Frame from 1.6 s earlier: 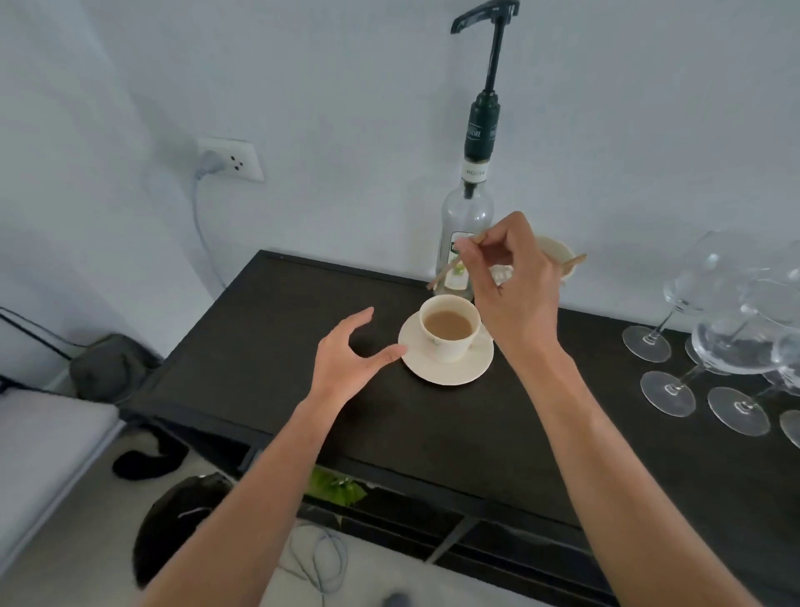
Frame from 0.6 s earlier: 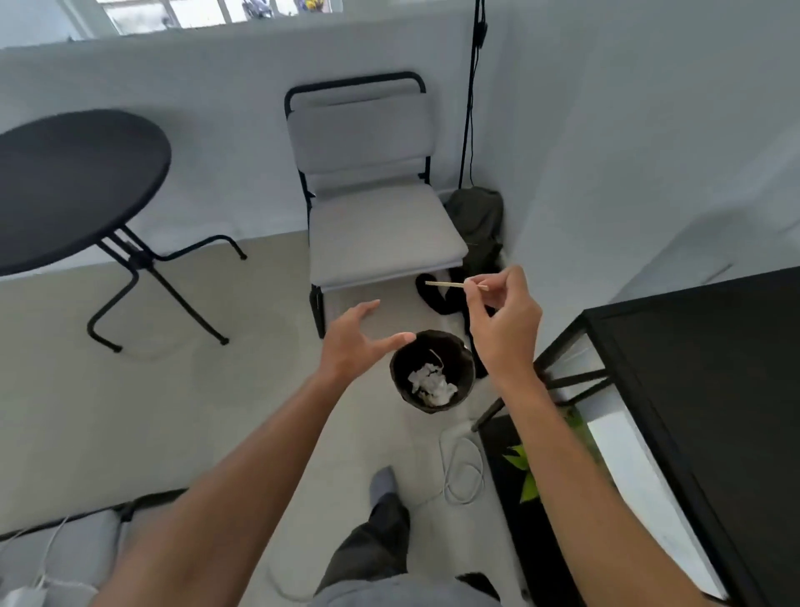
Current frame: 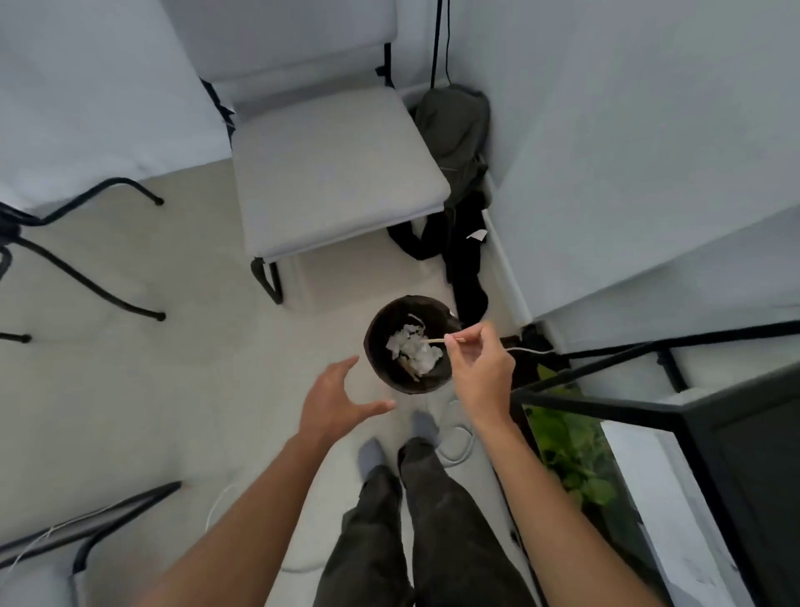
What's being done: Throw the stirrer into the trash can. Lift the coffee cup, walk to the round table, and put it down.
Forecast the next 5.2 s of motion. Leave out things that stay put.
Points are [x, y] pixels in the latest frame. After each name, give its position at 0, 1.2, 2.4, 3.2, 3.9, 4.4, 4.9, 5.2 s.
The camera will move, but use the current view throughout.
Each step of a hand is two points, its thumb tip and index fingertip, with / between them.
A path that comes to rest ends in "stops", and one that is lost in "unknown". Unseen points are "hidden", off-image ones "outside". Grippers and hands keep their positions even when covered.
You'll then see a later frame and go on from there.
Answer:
wooden stirrer: [440, 340] [403, 358] [406, 372] hidden hidden hidden hidden hidden
left hand: [398, 402]/[357, 356] [396, 385]/[367, 340] [404, 252]/[377, 225] outside unknown
right hand: [450, 337]/[459, 340] [408, 359]/[410, 357] [446, 252]/[444, 279] unknown

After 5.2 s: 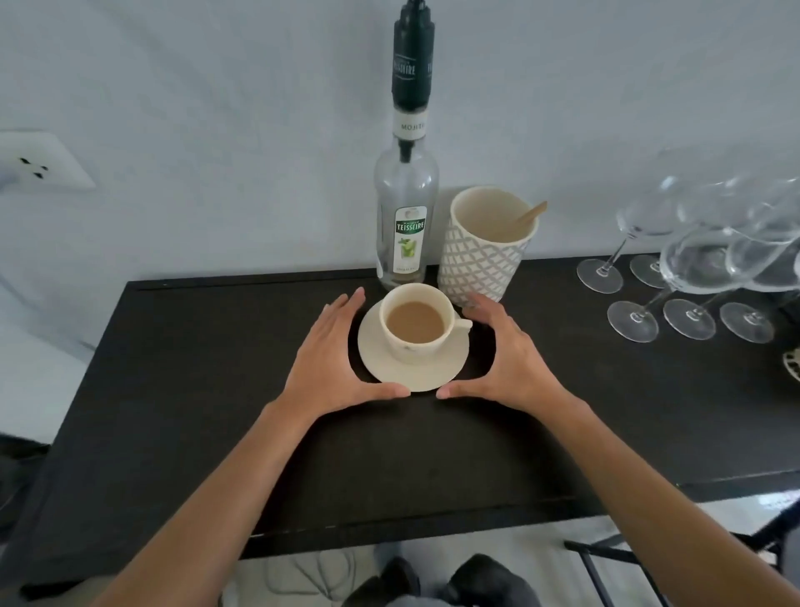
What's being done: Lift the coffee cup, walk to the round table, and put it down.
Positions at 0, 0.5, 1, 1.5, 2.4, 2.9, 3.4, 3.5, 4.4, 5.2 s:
white coffee cup with saucer: [414, 335] [414, 335] [412, 342] [404, 346] [182, 498] outside hidden hidden hidden hidden
left hand: [409, 391]/[362, 290] [413, 397]/[363, 287] [413, 402]/[375, 286] [400, 408]/[370, 303] [245, 572]/[98, 501] unknown
right hand: [436, 396]/[471, 293] [422, 397]/[459, 283] [415, 404]/[453, 285] [413, 405]/[436, 291] [257, 552]/[168, 417] outside unknown

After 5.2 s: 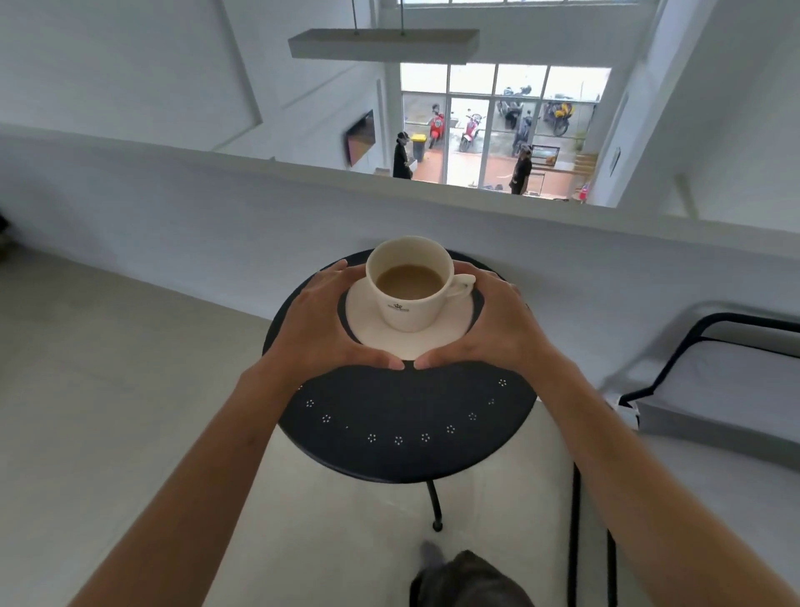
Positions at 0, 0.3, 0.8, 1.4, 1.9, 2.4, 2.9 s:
white coffee cup with saucer: [410, 298] [397, 259] [376, 274] [378, 316] [395, 324] stops
left hand: [405, 361]/[378, 270] [390, 307]/[374, 230] [364, 305]/[360, 235] [362, 340]/[369, 288] [381, 344]/[386, 304] [383, 344]/[387, 305] [381, 352]/[372, 315]
right hand: [412, 358]/[429, 266] [396, 304]/[418, 227] [364, 305]/[404, 240] [362, 338]/[412, 289] [380, 342]/[425, 304] [382, 347]/[426, 305] [387, 354]/[440, 331]

